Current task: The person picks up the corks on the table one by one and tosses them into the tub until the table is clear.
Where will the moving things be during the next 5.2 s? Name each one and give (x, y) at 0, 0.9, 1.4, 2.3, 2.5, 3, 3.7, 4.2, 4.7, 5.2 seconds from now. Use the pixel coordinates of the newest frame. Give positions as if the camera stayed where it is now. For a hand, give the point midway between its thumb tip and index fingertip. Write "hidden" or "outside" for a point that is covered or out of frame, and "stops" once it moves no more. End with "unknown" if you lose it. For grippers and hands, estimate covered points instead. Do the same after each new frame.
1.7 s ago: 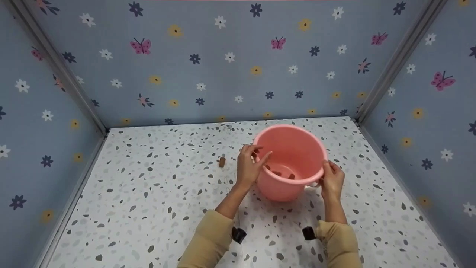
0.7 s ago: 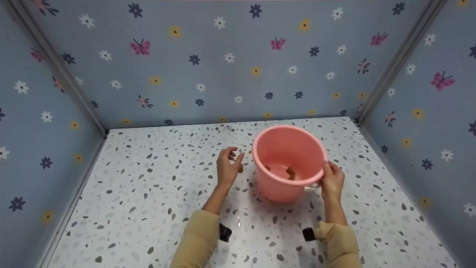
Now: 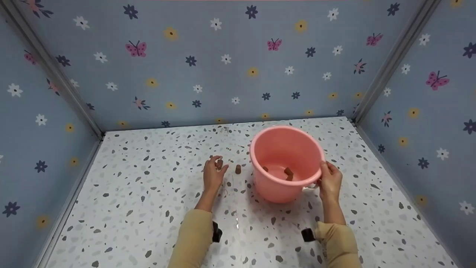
brown cork: (219, 163) (219, 163) (219, 163) (221, 166) (221, 166) (224, 164) (229, 155) (240, 153) (257, 153) (272, 155)
left hand: (219, 158) (214, 160) (215, 160) (215, 162) (216, 163) (220, 161) (225, 154) (237, 151) (254, 150) (269, 153)

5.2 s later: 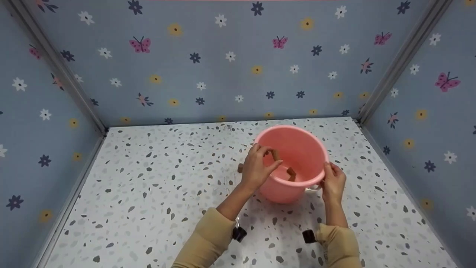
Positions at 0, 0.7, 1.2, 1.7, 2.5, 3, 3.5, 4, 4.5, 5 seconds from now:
left hand: (272, 153) (264, 143) (249, 146) (239, 152) (235, 159) stops

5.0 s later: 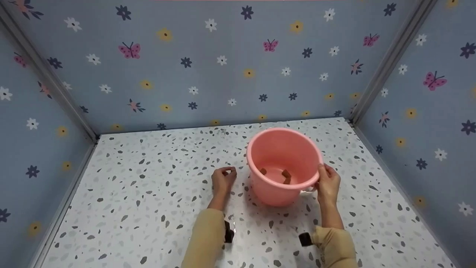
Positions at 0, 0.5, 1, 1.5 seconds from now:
brown cork: (234, 170) (234, 162) (234, 151) (246, 143)
left hand: (229, 166) (230, 157) (230, 147) (242, 140)

